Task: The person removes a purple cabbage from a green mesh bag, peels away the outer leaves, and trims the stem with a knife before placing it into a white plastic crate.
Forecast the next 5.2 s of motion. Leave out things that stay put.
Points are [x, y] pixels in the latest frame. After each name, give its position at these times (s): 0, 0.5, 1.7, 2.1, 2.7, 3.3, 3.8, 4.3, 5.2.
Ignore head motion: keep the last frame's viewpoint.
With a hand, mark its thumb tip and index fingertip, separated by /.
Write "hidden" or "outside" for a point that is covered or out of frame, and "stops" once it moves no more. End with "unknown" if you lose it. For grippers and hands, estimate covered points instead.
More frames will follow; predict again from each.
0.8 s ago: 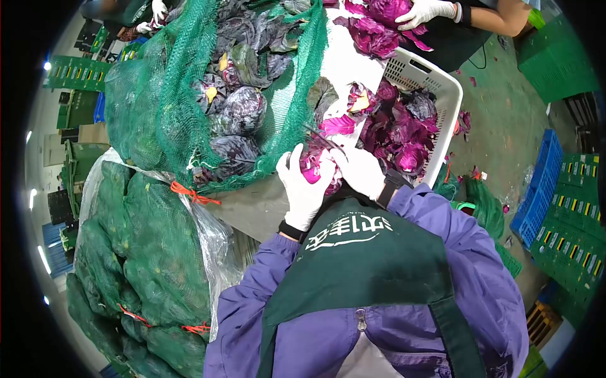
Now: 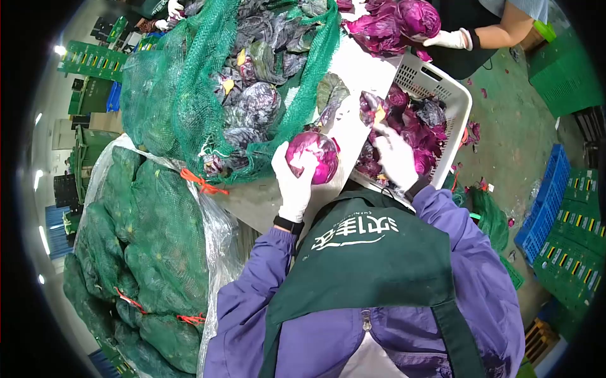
purple cabbage: [312, 158] [320, 151] [321, 162] [319, 161] [333, 149] [333, 141] [320, 167] [322, 155] [309, 169]
small knife: [325, 131] [318, 126] [329, 138] [341, 138] [360, 138] [331, 115] [332, 126] [333, 138] hidden
purple cabbage leaf: hidden hidden hidden [350, 143] [367, 164] [367, 164] [367, 164] hidden hidden
left hand: [311, 161]/[285, 145] [324, 146]/[301, 128] [321, 160]/[297, 143] [320, 162]/[290, 150] [338, 174]/[309, 130] [343, 165]/[317, 123] [329, 191]/[299, 156] [340, 177]/[301, 151] [308, 195]/[283, 162]
right hand: [380, 139]/[379, 131] [335, 147]/[334, 139] [331, 151]/[338, 131] [357, 133]/[359, 130] [363, 148]/[363, 131] [338, 138]/[338, 126] [369, 120]/[374, 116] [333, 158]/[335, 137] [324, 158]/[322, 149]

